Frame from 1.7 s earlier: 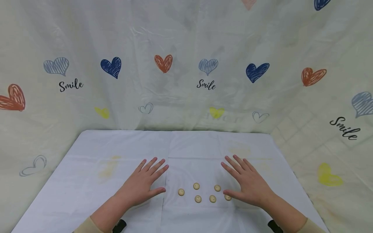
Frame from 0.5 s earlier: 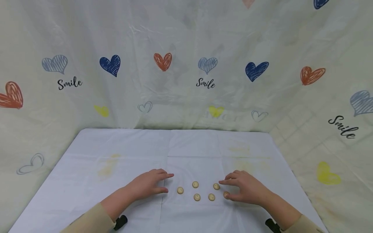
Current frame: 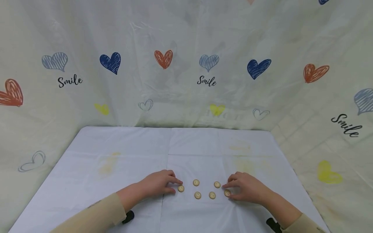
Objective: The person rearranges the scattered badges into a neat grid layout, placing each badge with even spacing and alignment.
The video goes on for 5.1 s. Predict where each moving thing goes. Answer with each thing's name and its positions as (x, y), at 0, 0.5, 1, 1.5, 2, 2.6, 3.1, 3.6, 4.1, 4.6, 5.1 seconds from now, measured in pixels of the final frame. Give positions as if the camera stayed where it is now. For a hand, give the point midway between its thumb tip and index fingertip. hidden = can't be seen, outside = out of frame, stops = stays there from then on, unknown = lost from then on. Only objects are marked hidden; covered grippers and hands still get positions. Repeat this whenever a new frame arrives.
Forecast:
round wooden badge: (227, 193) (227, 192) (227, 193) (228, 192) (224, 186) (209, 170) (190, 160) (183, 159) stops
right hand: (231, 194) (231, 195) (231, 195) (232, 194) (229, 188) (212, 172) (194, 162) (188, 161) (188, 160) (200, 165) (225, 178)

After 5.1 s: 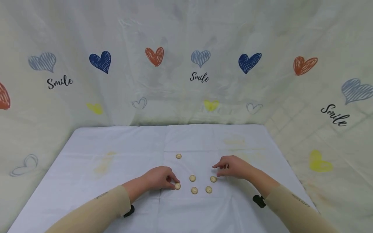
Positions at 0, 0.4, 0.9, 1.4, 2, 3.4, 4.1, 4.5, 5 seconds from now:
round wooden badge: (213, 179) (213, 179) (213, 179) (213, 179) (213, 175) (194, 155) stops
right hand: (220, 173) (221, 177) (219, 181) (219, 181) (218, 178) (199, 157) (199, 156) (201, 159) (210, 177)

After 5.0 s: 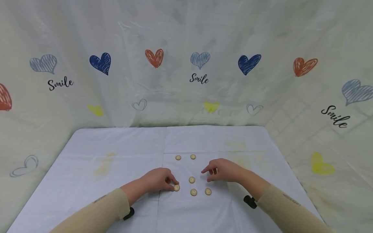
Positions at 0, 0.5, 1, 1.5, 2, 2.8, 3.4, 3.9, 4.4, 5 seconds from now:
round wooden badge: (208, 192) (208, 192) (208, 191) (208, 192) (208, 184) (210, 159) stops
right hand: (210, 178) (212, 190) (213, 194) (214, 194) (214, 186) (216, 161) (213, 158) (213, 158) (208, 167) (198, 180)

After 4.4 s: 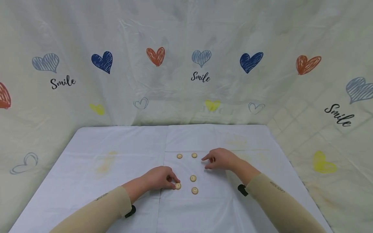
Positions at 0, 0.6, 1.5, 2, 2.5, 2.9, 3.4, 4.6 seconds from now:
round wooden badge: (193, 178) (193, 178) (193, 178) (193, 176) (205, 170) (215, 166) (212, 165) (212, 164)
right hand: (209, 166) (199, 178) (197, 181) (198, 179) (210, 172) (220, 169) (217, 168) (214, 168)

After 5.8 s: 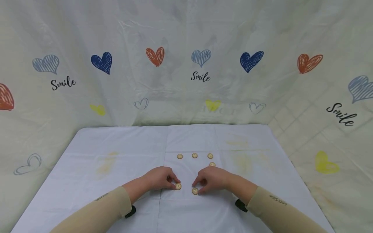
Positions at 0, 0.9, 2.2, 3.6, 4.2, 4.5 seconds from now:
round wooden badge: (195, 191) (195, 190) (196, 163) stops
right hand: (201, 191) (199, 192) (200, 164) (210, 163) (219, 165) (217, 166)

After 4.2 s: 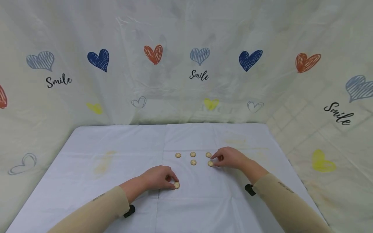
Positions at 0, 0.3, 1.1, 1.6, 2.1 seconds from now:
round wooden badge: (177, 185) (177, 185) (178, 174) (177, 164) (177, 163)
left hand: (181, 187) (181, 188) (182, 176) (182, 165) (181, 164)

